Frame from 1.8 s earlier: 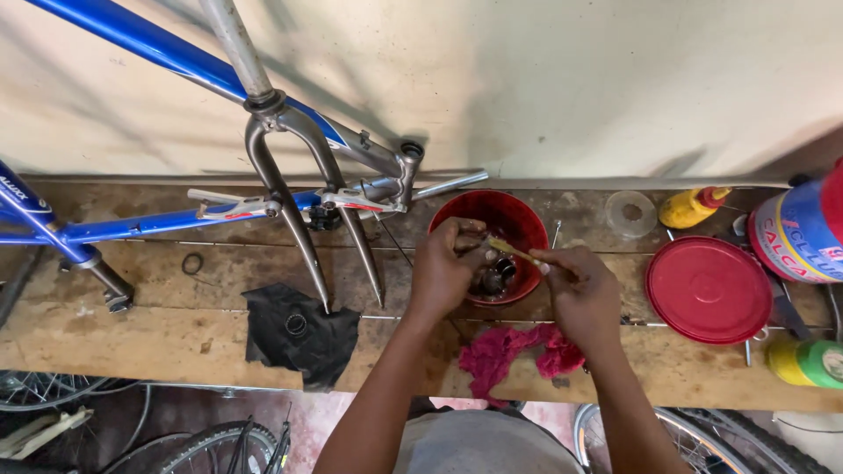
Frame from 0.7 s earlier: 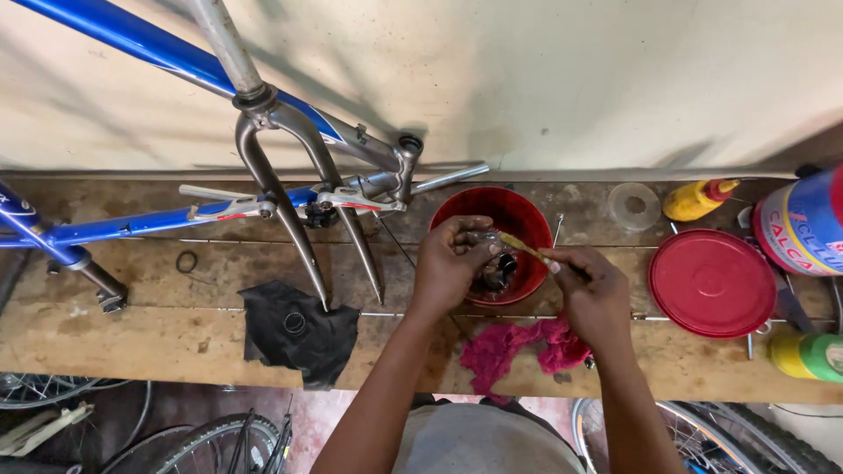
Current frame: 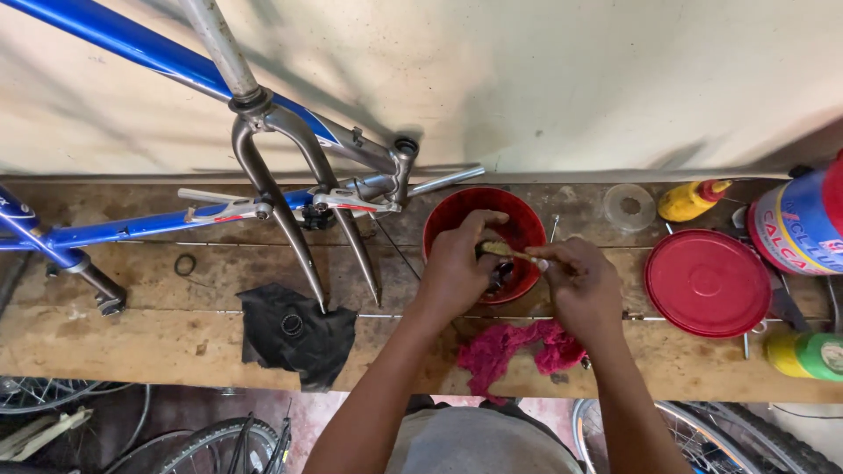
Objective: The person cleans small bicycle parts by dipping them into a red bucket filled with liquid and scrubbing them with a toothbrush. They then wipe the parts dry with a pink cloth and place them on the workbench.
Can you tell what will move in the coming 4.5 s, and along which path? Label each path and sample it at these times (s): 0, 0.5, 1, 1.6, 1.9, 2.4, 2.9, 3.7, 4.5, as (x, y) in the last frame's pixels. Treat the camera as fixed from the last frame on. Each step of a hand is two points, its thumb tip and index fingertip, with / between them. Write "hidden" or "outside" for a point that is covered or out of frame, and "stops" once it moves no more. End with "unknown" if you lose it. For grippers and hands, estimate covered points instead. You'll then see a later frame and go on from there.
yellow toothbrush: (524, 257) (539, 255) (536, 258) (535, 254) (537, 248) (542, 252) (515, 257) (529, 255) (517, 253)
left hand: (498, 251)/(505, 214) (494, 245)/(503, 214) (491, 240)/(490, 210) (488, 238)/(482, 217) (493, 232)/(486, 219) (494, 238)/(499, 231) (491, 252)/(499, 242) (486, 238)/(491, 226) (484, 243)/(491, 232)
right hand: (541, 262)/(530, 251) (560, 261)/(548, 250) (555, 267)/(544, 255) (552, 265)/(543, 254) (545, 257)/(545, 249) (550, 253)/(554, 245) (523, 261)/(526, 252) (533, 259)/(538, 252) (528, 257)/(528, 250)

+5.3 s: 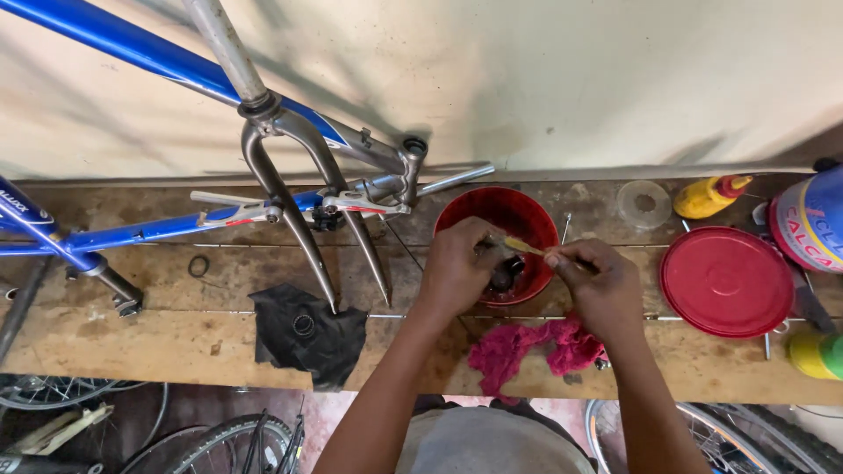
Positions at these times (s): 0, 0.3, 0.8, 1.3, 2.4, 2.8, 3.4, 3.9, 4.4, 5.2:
left hand: (498, 241)/(505, 234) (499, 244)/(499, 235) (494, 232)/(494, 228) (505, 243)/(502, 230) (510, 243)/(511, 236) (507, 247)/(506, 240) (503, 253)/(502, 248) (510, 242)/(517, 237) (508, 250)/(514, 248) (511, 256)/(520, 260)
right hand: (548, 258)/(550, 249) (551, 258)/(550, 252) (551, 251)/(553, 245) (562, 249)/(566, 241) (555, 252)/(558, 245) (549, 253)/(550, 248) (564, 253)/(566, 245) (558, 250)/(561, 244) (544, 252)/(546, 246) (548, 254)/(549, 248)

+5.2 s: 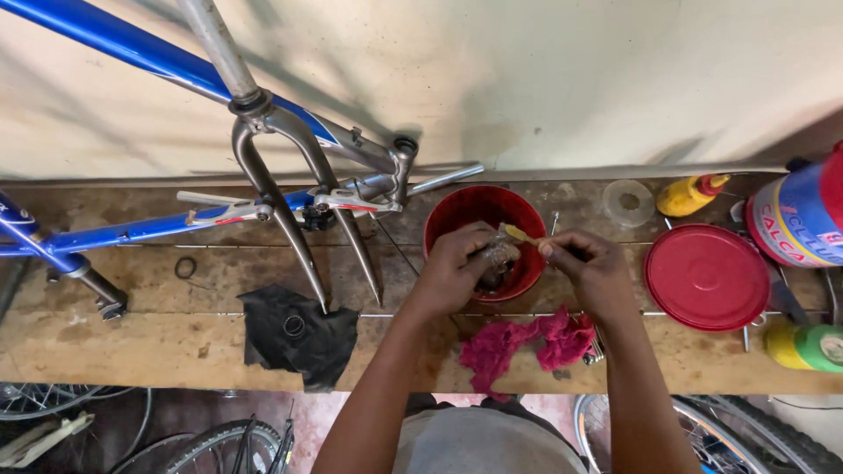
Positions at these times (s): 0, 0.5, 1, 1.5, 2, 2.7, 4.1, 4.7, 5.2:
yellow toothbrush: (536, 242) (545, 238) (523, 245) (513, 241) (522, 263) stops
small metal bearing ring: (499, 240) (492, 243) (487, 244) (474, 241) (493, 245) (516, 243) (593, 292) (586, 278) (584, 300)
pink cloth: (520, 346) (520, 346) (520, 346) (520, 346) (520, 346) (515, 346) (628, 328) (629, 331) (645, 345)
left hand: (501, 252)/(510, 256) (504, 250)/(507, 246) (476, 230)/(497, 233) (476, 238)/(483, 236) (504, 258)/(502, 250) (511, 254)/(521, 255) (582, 298)/(585, 316) (564, 277)/(577, 291) (573, 299)/(578, 316)
right hand: (537, 250)/(538, 245) (570, 262)/(563, 238) (535, 250)/(535, 242) (533, 243)/(532, 233) (558, 313)/(548, 292) (554, 341)/(554, 323) (625, 293)/(619, 299) (637, 298)/(626, 296) (610, 302)/(608, 305)

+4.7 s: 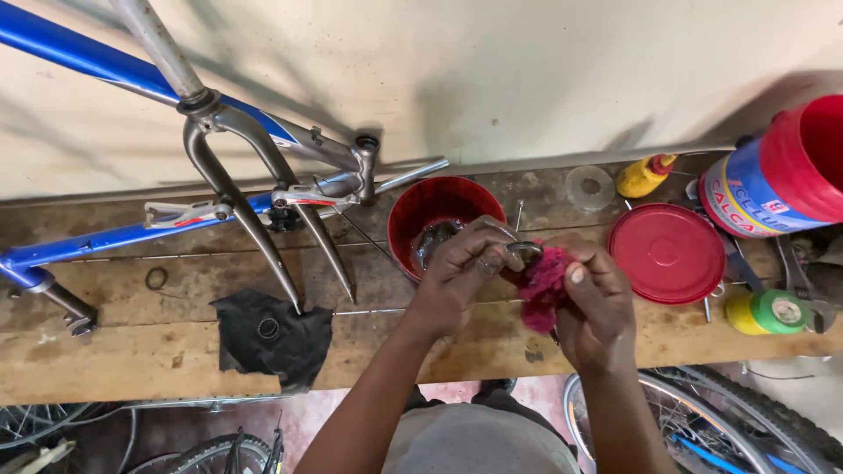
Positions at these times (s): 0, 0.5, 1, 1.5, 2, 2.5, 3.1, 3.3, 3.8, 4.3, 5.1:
small metal bearing ring: (526, 250) (522, 269) (538, 255) (521, 262) (604, 214) hidden hidden hidden hidden hidden hidden
pink cloth: (544, 286) (547, 291) (522, 306) (537, 293) (536, 272) (499, 231) (488, 226) (494, 226) (553, 228) (495, 228) (456, 244)
left hand: (503, 250)/(517, 263) (509, 268)/(517, 285) (518, 262)/(531, 279) (510, 248)/(513, 271) (473, 258)/(479, 271) (506, 242)/(531, 214) (522, 265)/(526, 290) (505, 259)/(524, 280) (534, 287)/(579, 264) (505, 239)/(503, 199) (425, 188)/(493, 177)
right hand: (574, 266)/(565, 266) (544, 269)/(545, 273) (563, 255)/(542, 254) (531, 250)/(523, 264) (638, 216)/(617, 215) (524, 229)/(528, 230) (518, 205)/(513, 212) (518, 214)/(510, 220) (569, 185)/(549, 229) (517, 215)/(504, 222) (475, 223)/(479, 225)

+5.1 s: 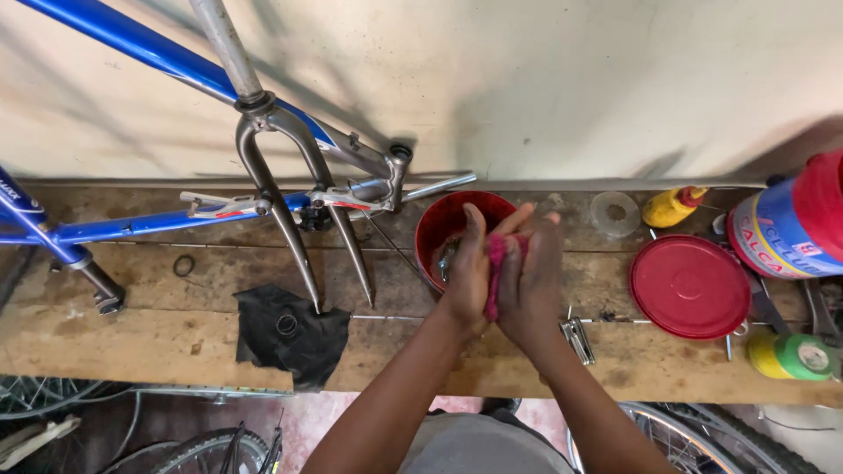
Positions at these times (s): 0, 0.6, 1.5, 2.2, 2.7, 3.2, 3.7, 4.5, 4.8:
small metal bearing ring: hidden hidden hidden (610, 240) (578, 268) (547, 266) (546, 278) (571, 290) (562, 289)
pink cloth: (499, 266) (530, 262) (588, 254) (598, 265) (560, 304) (557, 318) (545, 351) (573, 339) (583, 312)
left hand: (467, 208)/(530, 202) (532, 311)/(553, 301) (552, 306)/(590, 269) (580, 312)/(582, 259) (555, 272)/(558, 267) (540, 262)/(547, 252) (545, 258)/(548, 244) (553, 288)/(556, 329) (549, 291)/(548, 320)
right hand: (512, 245)/(514, 248) (543, 221)/(539, 230) (618, 216)/(604, 225) (621, 228)/(621, 239) (596, 257)/(589, 258) (607, 270)/(581, 272) (562, 280)/(549, 272) (587, 294)/(586, 285) (577, 280)/(568, 283)

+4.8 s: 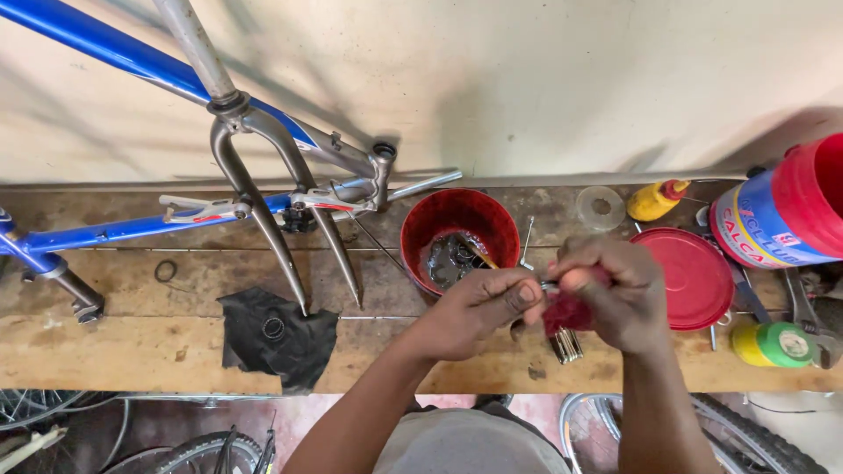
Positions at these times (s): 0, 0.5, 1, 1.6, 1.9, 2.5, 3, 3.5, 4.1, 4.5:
small metal bearing ring: (548, 284) (541, 273) (532, 293) (541, 270) (539, 271) (534, 274) (539, 274) (544, 274) hidden hidden
pink cloth: (569, 307) (545, 318) (552, 325) (547, 321) (551, 325) (545, 318) (547, 315) (556, 315) (558, 308) (558, 320)
left hand: (535, 287)/(535, 316) (518, 271)/(526, 311) (524, 288)/(511, 320) (524, 264)/(539, 298) (529, 297)/(524, 328) (519, 268)/(528, 300) (531, 275)/(528, 305) (525, 270)/(531, 307) (545, 299)/(554, 304) (562, 307)/(564, 307)
right hand: (563, 275)/(554, 278) (569, 276)/(563, 267) (535, 296)/(538, 289) (542, 290)/(538, 290) (537, 304)/(535, 307) (554, 277)/(549, 277) (539, 289)/(540, 284) (560, 275)/(560, 267) (598, 304)/(553, 291) (579, 311)/(579, 306)

